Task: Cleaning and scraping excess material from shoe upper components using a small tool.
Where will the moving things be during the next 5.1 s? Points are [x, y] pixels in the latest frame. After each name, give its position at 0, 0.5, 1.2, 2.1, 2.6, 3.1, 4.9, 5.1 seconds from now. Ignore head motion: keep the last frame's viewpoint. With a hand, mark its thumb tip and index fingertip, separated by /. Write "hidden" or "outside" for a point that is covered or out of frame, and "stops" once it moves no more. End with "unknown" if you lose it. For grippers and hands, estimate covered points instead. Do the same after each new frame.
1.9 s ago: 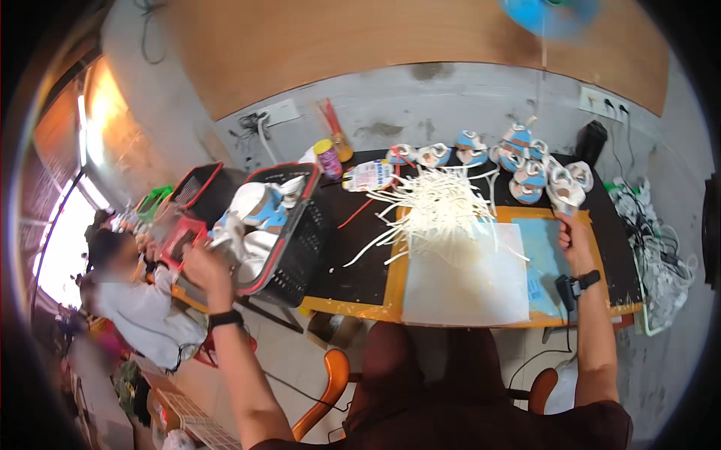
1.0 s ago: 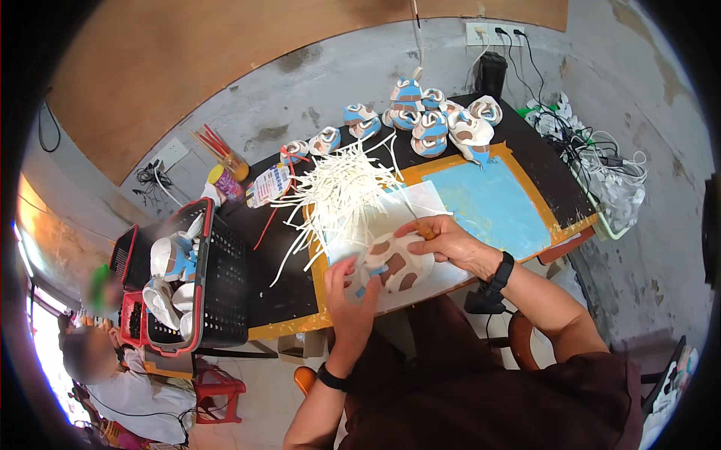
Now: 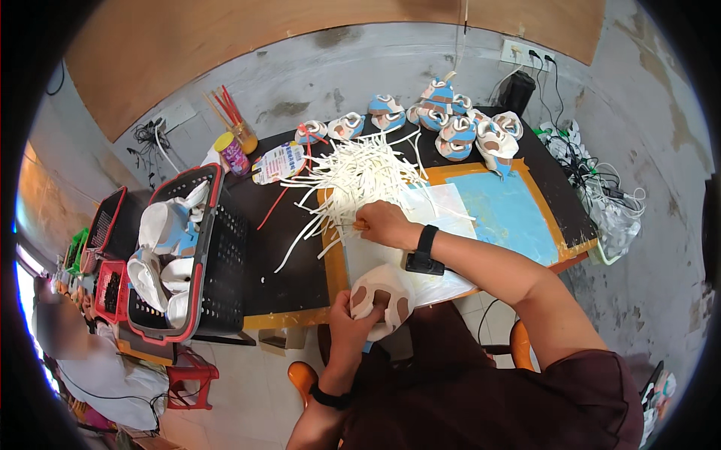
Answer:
white, brown and blue shoe upper: [381, 301] [388, 285] [387, 281] [388, 278] [381, 276] [376, 274] [381, 261] [381, 257]
wooden-handled awl: [359, 226] [447, 226] [436, 246] [407, 257] [403, 260] [415, 280] [389, 275] [385, 277]
white shoelace: [338, 241] [433, 237] [428, 249] hidden hidden [398, 275] [435, 275] [446, 280]
left hand: [380, 304]/[366, 293] [388, 290]/[385, 281] [387, 288]/[390, 279] [390, 285]/[387, 274] [377, 277]/[377, 270] [375, 278]/[375, 274] [374, 272]/[373, 263] [373, 271]/[371, 263]
right hand: [363, 231]/[364, 226] [451, 245]/[451, 241] [439, 255]/[436, 244] [400, 275]/[403, 273] [400, 274]/[406, 265] [416, 287]/[406, 275] [394, 294]/[382, 276] [391, 286]/[382, 275]

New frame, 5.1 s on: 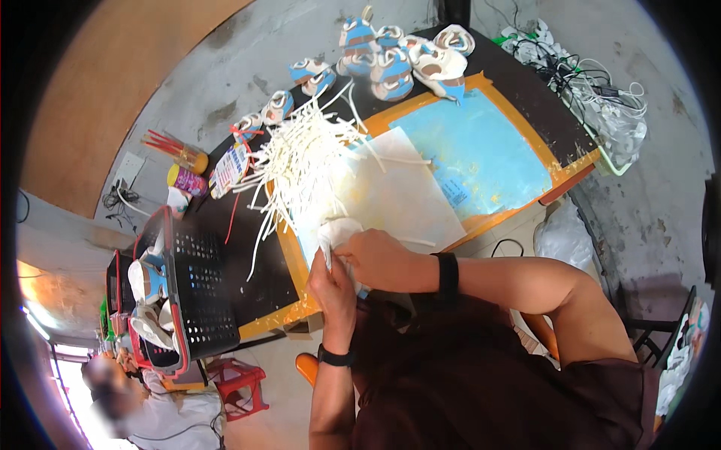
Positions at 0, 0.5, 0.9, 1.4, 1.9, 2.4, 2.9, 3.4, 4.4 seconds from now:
white, brown and blue shoe upper: [338, 236] [329, 236] [337, 234] [333, 237] [335, 237] [332, 237] [328, 251] [327, 252] [326, 238]
wooden-handled awl: [345, 258] [341, 247] hidden hidden hidden hidden [341, 251] [346, 246] [327, 254]
white shoelace: [415, 242] hidden hidden hidden hidden [413, 274] [344, 258] [408, 273] hidden
left hand: [333, 253]/[330, 245] [332, 252]/[332, 247] [332, 249]/[331, 244] [331, 250]/[330, 249] [330, 250]/[327, 245] [327, 252]/[324, 243] [316, 253]/[317, 245] [314, 254]/[316, 246] [323, 254]/[323, 245]
right hand: [353, 265]/[342, 255] [345, 259]/[345, 253] [349, 261]/[348, 260] [345, 260]/[348, 262] [345, 256]/[351, 255] [348, 255]/[341, 248] [345, 249]/[337, 248] [353, 244]/[344, 247] [341, 257]/[337, 255]

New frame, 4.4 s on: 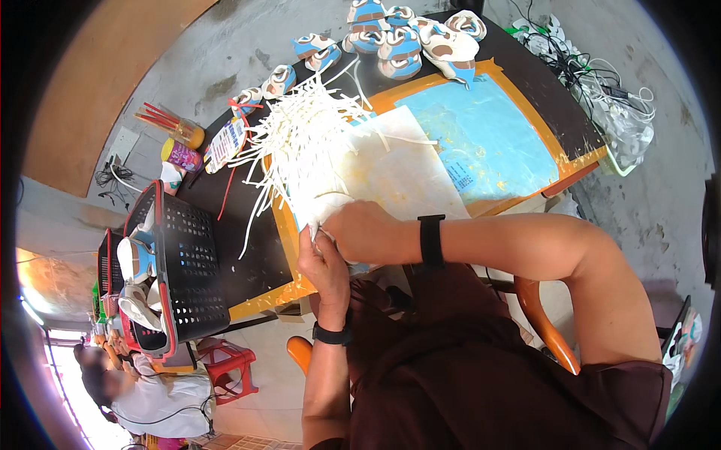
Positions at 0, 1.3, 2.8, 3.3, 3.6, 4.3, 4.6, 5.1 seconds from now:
white, brown and blue shoe upper: [323, 216] [321, 227] [342, 271] [369, 281] [384, 301] [418, 348] [420, 352] [413, 357]
wooden-handled awl: [324, 233] [320, 231] [376, 271] [395, 277] [404, 292] [423, 324] [431, 337] [427, 337]
white shoelace: hidden [402, 257] hidden hidden [409, 329] [418, 317] [422, 312] [428, 305]
left hand: [320, 233]/[320, 223] [315, 230]/[314, 220] [343, 274]/[335, 248] [370, 283]/[368, 261] [384, 296]/[387, 274] [410, 333]/[422, 312] [413, 335]/[430, 311] [411, 345]/[407, 313]
right hand: [339, 237]/[334, 234] [335, 236]/[329, 226] [378, 280]/[366, 267] [397, 281]/[387, 271] [408, 298]/[400, 296] [432, 341]/[431, 335] [431, 344]/[428, 341] [433, 343]/[409, 345]

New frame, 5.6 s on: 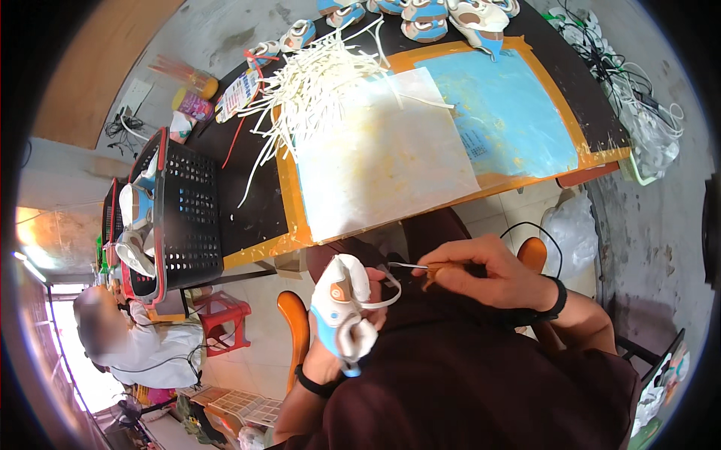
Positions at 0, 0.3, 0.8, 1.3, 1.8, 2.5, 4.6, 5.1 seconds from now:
white, brown and blue shoe upper: [342, 309] [345, 309] [341, 278] [340, 269] [313, 206] [329, 192] [328, 171] [328, 172]
wooden-handled awl: [430, 269] [382, 252] [381, 236] [356, 228] [353, 207] [350, 188] [361, 171] [361, 171]
white shoelace: [390, 296] [419, 323] [395, 290] [398, 293] [354, 276] [365, 262] [394, 207] [394, 208]
left hand: [331, 283]/[371, 275] [344, 280]/[397, 287] [276, 289]/[332, 243] [355, 282]/[352, 250] [311, 210]/[301, 189] [335, 199]/[329, 180] [327, 173]/[329, 165] [327, 173]/[327, 165]
right hand: [436, 281]/[417, 265] [379, 274]/[381, 261] [373, 249]/[391, 249] [353, 238]/[357, 226] [360, 213]/[358, 207] [346, 198]/[353, 192] [361, 174]/[365, 183] [361, 174]/[364, 183]

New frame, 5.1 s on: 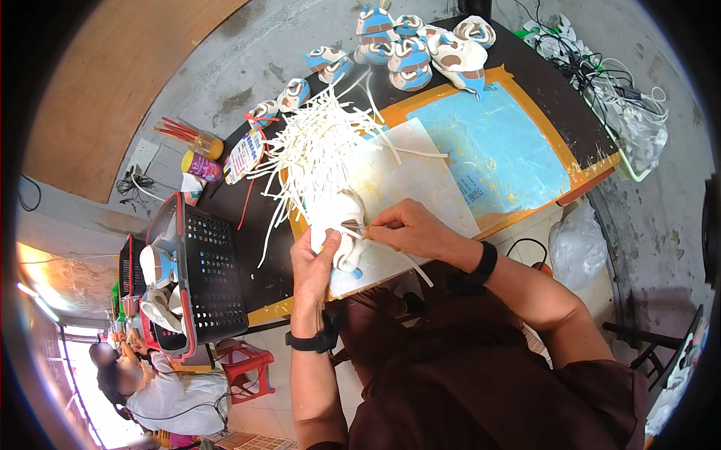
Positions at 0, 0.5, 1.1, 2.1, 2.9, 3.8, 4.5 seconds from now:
wooden-handled awl: [370, 228] [370, 227] [361, 219] [355, 212] [378, 230] [379, 230] [372, 229]
white shoelace: [403, 258] [404, 258] [413, 276] [416, 267] [357, 225] stops
right hand: [369, 231]/[374, 239] [370, 232]/[373, 236] [355, 232]/[363, 228] [354, 230]/[366, 224] [376, 235]/[382, 237] stops

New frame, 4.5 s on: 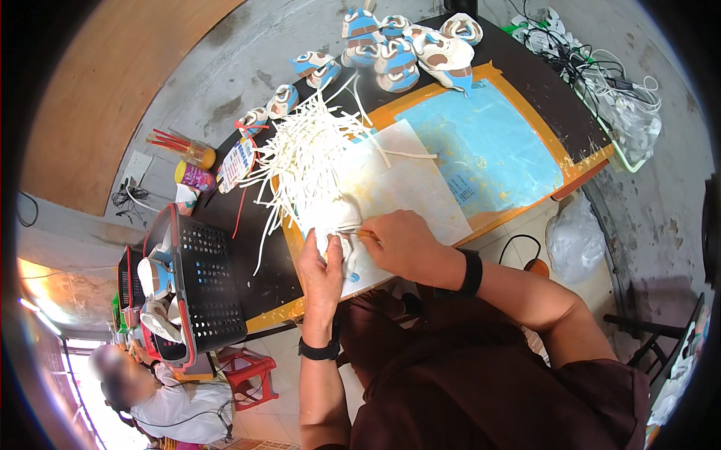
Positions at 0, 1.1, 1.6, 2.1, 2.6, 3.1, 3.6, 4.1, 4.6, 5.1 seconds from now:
white, brown and blue shoe upper: [337, 231] [345, 215] [344, 215] [342, 215] [341, 215] [340, 224] [343, 240] [348, 241] [341, 228] [337, 247]
wooden-handled awl: [364, 233] [353, 228] [352, 228] [350, 225] [343, 228] [340, 227] [371, 210] [369, 217] [344, 178] [356, 217]
white shoelace: [349, 228] hidden hidden hidden hidden hidden hidden hidden [384, 240] [355, 233]
left hand: [335, 236]/[333, 227] [338, 230]/[338, 222] [337, 231]/[336, 221] [333, 231]/[333, 219] [336, 230]/[334, 221] [333, 229]/[334, 225] [358, 249]/[356, 244] [359, 254]/[363, 248] [354, 242]/[349, 237] [324, 232]/[330, 227]
right hand: [366, 238]/[371, 238] [361, 239]/[353, 231] [357, 239]/[346, 231] [353, 237]/[345, 231] [357, 235]/[351, 231] [361, 232]/[355, 225] [365, 226]/[367, 217] [361, 232]/[366, 226] [330, 189]/[338, 191] [349, 228]/[369, 224]

